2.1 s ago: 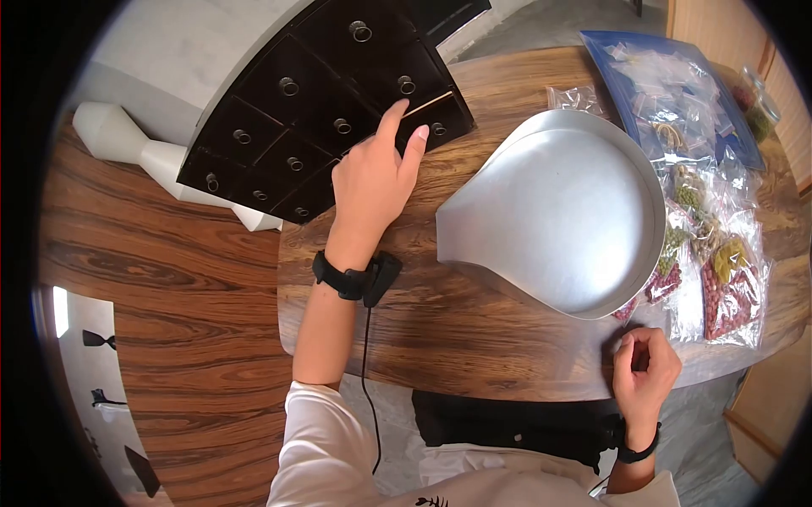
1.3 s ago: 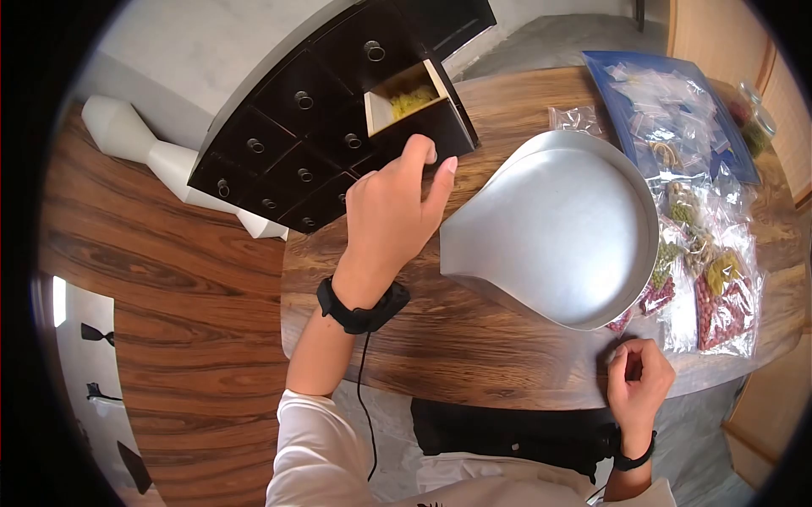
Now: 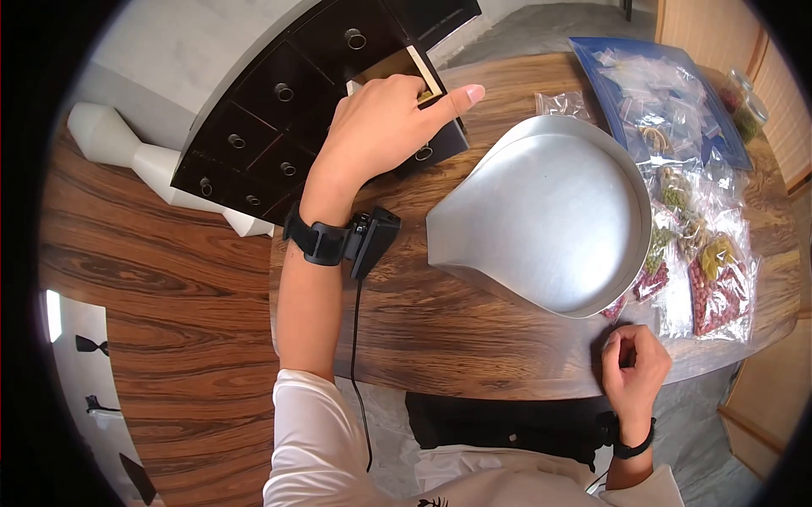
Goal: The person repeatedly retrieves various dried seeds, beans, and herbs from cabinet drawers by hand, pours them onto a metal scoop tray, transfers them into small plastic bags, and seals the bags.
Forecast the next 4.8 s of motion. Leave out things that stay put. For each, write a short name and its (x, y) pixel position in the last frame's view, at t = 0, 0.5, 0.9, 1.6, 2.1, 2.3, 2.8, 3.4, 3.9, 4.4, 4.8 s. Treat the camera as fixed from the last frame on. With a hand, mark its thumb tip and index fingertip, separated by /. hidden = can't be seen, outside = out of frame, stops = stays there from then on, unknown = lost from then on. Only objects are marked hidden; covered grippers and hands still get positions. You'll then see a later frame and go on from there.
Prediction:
handful of yellow dried herb pieces: hidden hidden hidden hidden (370, 62) (499, 172) (521, 250) (508, 253) stops
left hand: (481, 99)/(427, 121) (481, 95)/(423, 121) (448, 66)/(414, 105) (428, 44)/(397, 84) (398, 24)/(392, 62) (531, 149)/(496, 170) (540, 218)/(505, 241) (455, 204)/(453, 181) (447, 240)/(446, 187) (486, 364)/(491, 352) (492, 370)/(493, 360)

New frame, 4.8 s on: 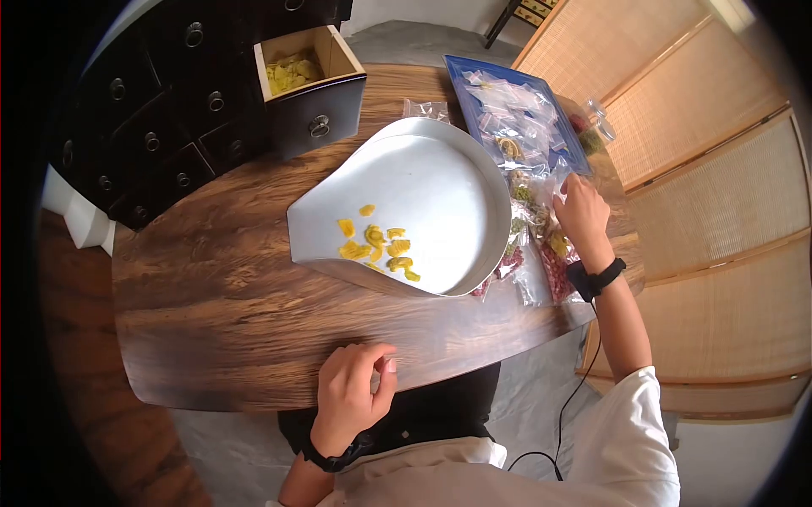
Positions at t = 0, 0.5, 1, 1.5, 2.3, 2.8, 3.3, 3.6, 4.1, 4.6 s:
small clear zip bag: (558, 181) (524, 277) (415, 326) (415, 333) (407, 336) (406, 336) (407, 345) (407, 343) (407, 347) (416, 371)
left hand: (388, 361)/(389, 350) (387, 359)/(390, 353) (417, 367)/(404, 360) (407, 365)/(402, 364) (404, 371)/(395, 371) (404, 370)/(398, 369) (402, 365)/(396, 364) (403, 367)/(398, 366) (403, 382)/(398, 385) (435, 381)/(419, 321)
right hand: (558, 196)/(568, 191) (532, 281)/(535, 280) (414, 365)/(418, 357) (415, 371)/(418, 360) (410, 375)/(411, 362) (412, 374)/(412, 361) (421, 367)/(425, 360) (425, 348)/(436, 345) (433, 349)/(449, 348) (427, 374)/(435, 368)

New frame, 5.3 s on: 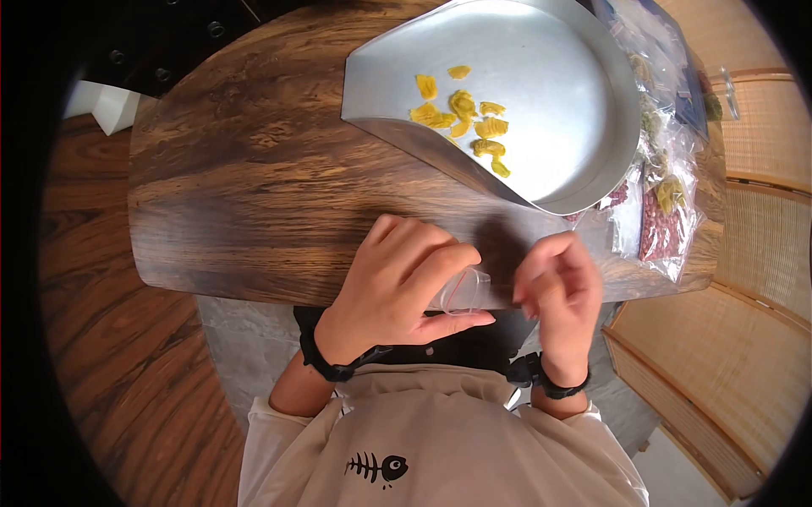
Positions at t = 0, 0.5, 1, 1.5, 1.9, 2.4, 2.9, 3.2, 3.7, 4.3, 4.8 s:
metal scoop tray: (505, 101) (501, 97) (547, 105) (596, 134) (607, 134) (610, 122) (637, 126) (638, 130) (649, 125) stops
handful of yellow dried herb pieces: (464, 118) (464, 118) (512, 128) (559, 200) (541, 227) (533, 221) (540, 234) (528, 245) (480, 225) (498, 241) (496, 233)
small clear zip bag: (463, 290) (443, 269) (402, 228) (406, 222) (411, 224) (411, 216) (425, 223) (423, 224) (420, 226) (421, 237) (420, 234)
left hand: (480, 313)/(473, 254) (471, 294)/(462, 243) (443, 230)/(420, 201) (446, 229)/(421, 185) (454, 236)/(421, 197) (451, 227)/(421, 186) (452, 239)/(426, 190) (455, 239)/(426, 195) (461, 242)/(424, 193) (464, 250)/(433, 198) (462, 248)/(429, 202)
right hand: (526, 265)/(532, 259) (582, 193)/(603, 175) (634, 221)/(637, 188) (678, 266)/(700, 227) (692, 277)/(719, 237) (709, 290)/(731, 258) (728, 320)/(729, 290) (732, 340)/(745, 295) (732, 338)/(746, 293) (738, 336)/(750, 292) (734, 349)/(754, 319)

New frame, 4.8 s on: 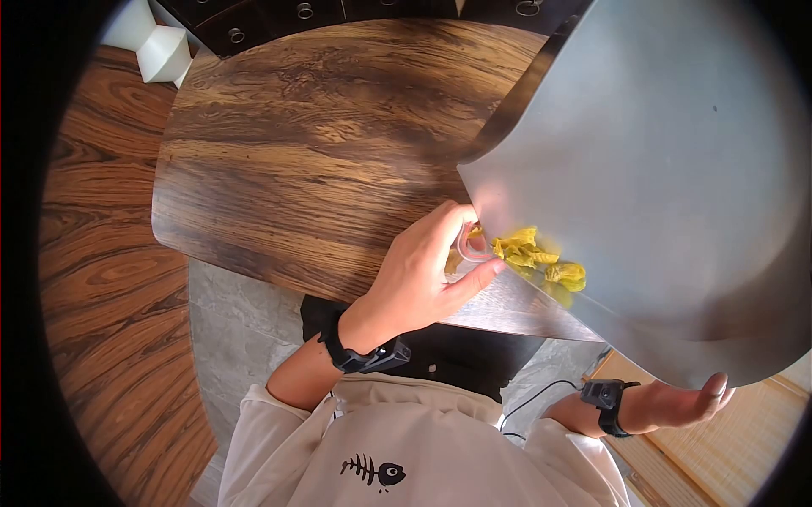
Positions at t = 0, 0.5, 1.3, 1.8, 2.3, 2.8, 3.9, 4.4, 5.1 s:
metal scoop tray: (660, 194) (659, 195) (678, 172) (655, 172) (653, 167) (645, 169) (688, 171) (645, 184) (554, 152)
handful of yellow dried herb pieces: (533, 257) (533, 254) (546, 245) (533, 245) (537, 248) (532, 242) (470, 240) (469, 252) (463, 246)
small clear zip bag: (468, 248) (471, 244) (493, 244) (474, 246) (469, 256) (471, 244) (468, 243) (469, 253) (463, 249)
left hand: (499, 266)/(482, 224) (496, 268)/(484, 213) (518, 268)/(510, 206) (494, 270)/(487, 213) (506, 278)/(488, 215) (502, 272)/(491, 198) (503, 267)/(492, 202) (508, 258)/(485, 231) (501, 256)/(483, 234)
right hand: (710, 377)/(729, 353) (701, 375)/(734, 375) (736, 412)/(759, 401) (724, 403)/(751, 398) (736, 389)/(760, 390) (737, 366)/(766, 372) (719, 340)/(755, 357) (699, 296)/(677, 287) (630, 249)/(602, 259)

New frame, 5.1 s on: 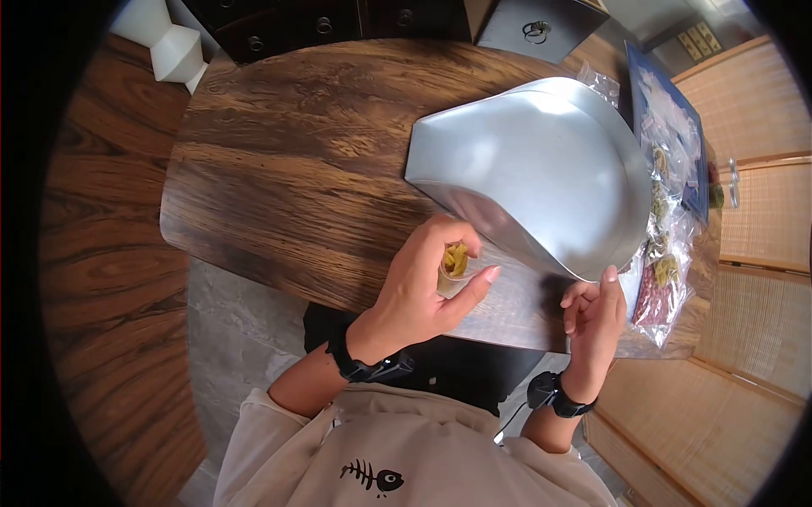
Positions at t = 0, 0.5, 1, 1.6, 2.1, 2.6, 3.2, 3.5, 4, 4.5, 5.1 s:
metal scoop tray: (543, 175) (529, 172) stops
handful of yellow dried herb pieces: (454, 260) (449, 270) (464, 291) (503, 283) (496, 298) stops
small clear zip bag: (454, 262) (449, 270) (466, 293) (504, 283) (498, 296) (495, 301) (498, 297) (499, 296) (500, 297) (497, 303) (501, 307)
left hand: (489, 269)/(472, 248) (488, 279)/(488, 232) (497, 302)/(520, 254) (493, 287)/(500, 262) (493, 286)/(493, 278) (498, 293)/(499, 284) (497, 287)/(494, 277) (496, 286)/(490, 275) (495, 288)/(490, 277) (497, 296)/(494, 291) (498, 301)/(498, 297)
right hand: (613, 265)/(588, 275) (577, 277)/(561, 289) (477, 308)/(497, 287) (521, 288)/(535, 279) (515, 296)/(528, 289) (513, 299)/(528, 293) (515, 298)/(527, 292) (518, 297)/(529, 291) (519, 295)/(530, 292) (509, 303)/(522, 295) (506, 303)/(518, 295)

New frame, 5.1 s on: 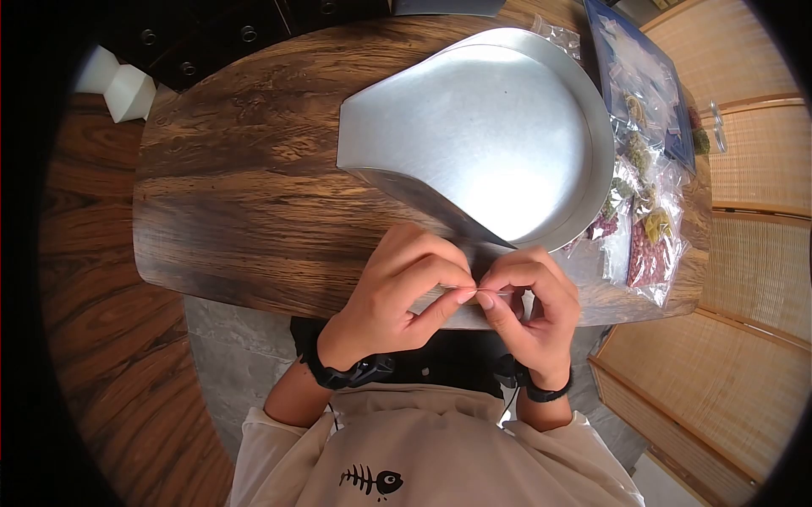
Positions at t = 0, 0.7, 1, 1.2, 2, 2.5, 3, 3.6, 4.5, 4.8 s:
handful of yellow dried herb pieces: (474, 288) (478, 282) (477, 296) (483, 299) (503, 307) (627, 147) stops
small clear zip bag: (477, 293) (480, 284) (478, 293) (486, 294) (507, 305) (630, 148) stops
left hand: (467, 290)/(465, 286) (461, 285)/(458, 278) (462, 287)/(462, 281) (470, 292)/(471, 286) (473, 303)/(471, 282) (409, 169)/(429, 119) outside unknown
right hand: (477, 291)/(488, 281) (502, 283)/(516, 279) (496, 293)/(508, 286) (483, 294)/(493, 283) (540, 300)/(552, 297) (607, 252)/(602, 244) (585, 252)/(581, 251) (580, 254)/(576, 253) stops

